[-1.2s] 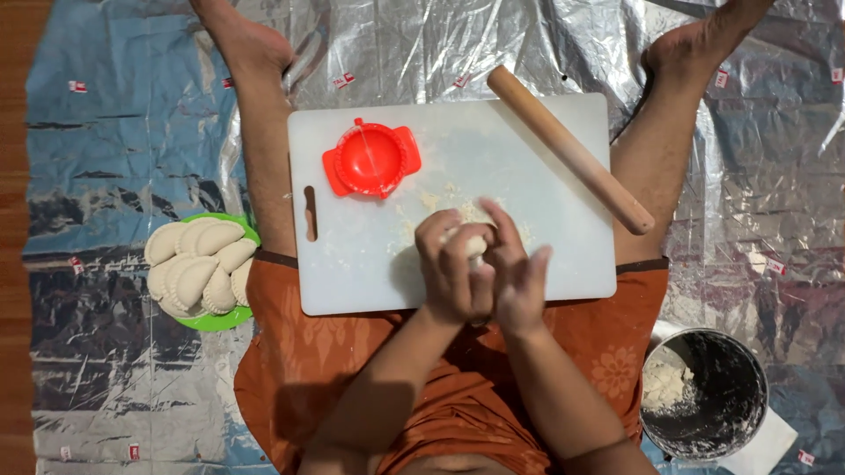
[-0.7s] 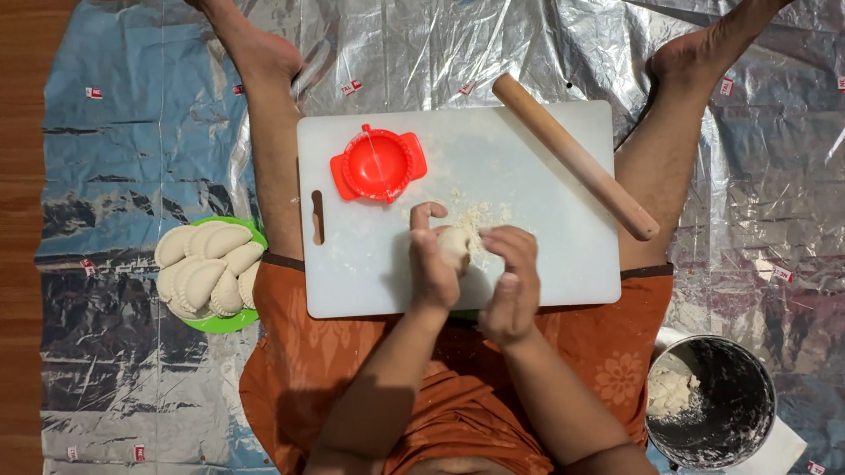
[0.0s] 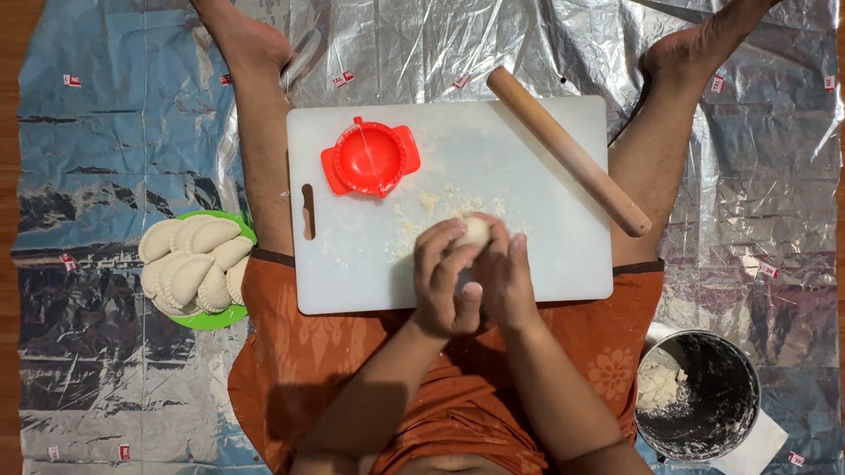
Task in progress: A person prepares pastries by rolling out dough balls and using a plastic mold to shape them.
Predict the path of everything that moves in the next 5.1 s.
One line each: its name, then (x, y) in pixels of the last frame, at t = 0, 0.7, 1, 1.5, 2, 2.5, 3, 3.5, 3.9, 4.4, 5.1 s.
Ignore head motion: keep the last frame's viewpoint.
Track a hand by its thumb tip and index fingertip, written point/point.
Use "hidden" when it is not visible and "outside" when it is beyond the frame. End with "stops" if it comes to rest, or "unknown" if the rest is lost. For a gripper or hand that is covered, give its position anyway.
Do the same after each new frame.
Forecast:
small white dough ball: (473, 235) (466, 254) (554, 262) (426, 265) (447, 272) (538, 265) (439, 256) (442, 258) (529, 258) (443, 268) (465, 251)
left hand: (473, 289)/(479, 250) (447, 252)/(446, 209) (434, 256)/(459, 221) (441, 259)/(411, 251) (423, 245)/(441, 248) (414, 258)/(447, 227) (456, 282)/(438, 247) (394, 226)/(430, 226) (430, 257)/(463, 239) (460, 292)/(456, 251) (433, 235)/(462, 222)
right hand: (524, 233)/(473, 218) (490, 291)/(461, 233) (512, 252)/(536, 263) (508, 286)/(458, 227) (516, 288)/(502, 254) (492, 256)/(518, 263) (536, 288)/(472, 220) (496, 292)/(466, 248) (482, 257)/(513, 239) (528, 295)/(471, 234) (458, 298)/(471, 241)

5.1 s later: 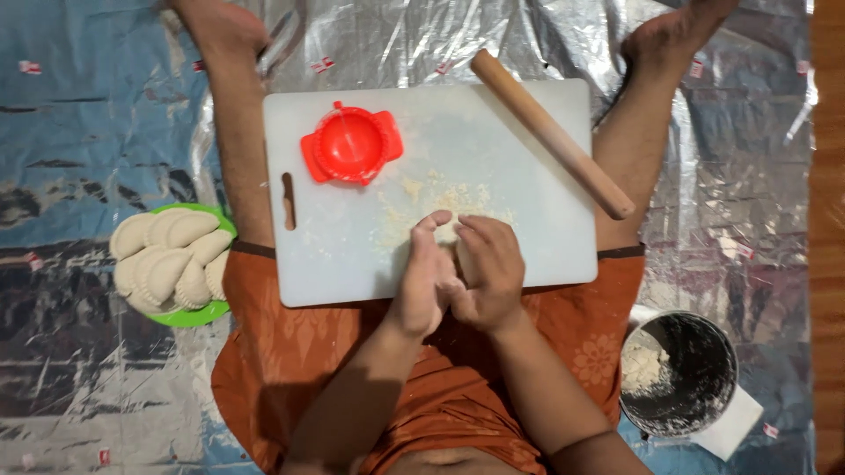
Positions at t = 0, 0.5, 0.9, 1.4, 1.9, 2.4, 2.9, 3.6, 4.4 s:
small white dough ball: (450, 237) (468, 255) (418, 275) (511, 244) (454, 254) (422, 271) (510, 260) (424, 272) (490, 271)
left hand: (417, 222)/(447, 209) (461, 291)/(472, 252) (416, 271)/(415, 246) (422, 239)/(459, 212) (473, 289)/(475, 243) (389, 222)/(418, 234) (391, 236)/(428, 213) (424, 280)/(427, 261) (435, 294)/(450, 253)
right hand: (443, 284)/(456, 227) (500, 216)/(464, 246) (545, 250)/(518, 200) (470, 251)/(491, 222) (522, 246)/(472, 204) (538, 251)/(517, 214) (475, 252)/(487, 255) (494, 266)/(476, 208) (484, 251)/(485, 271)

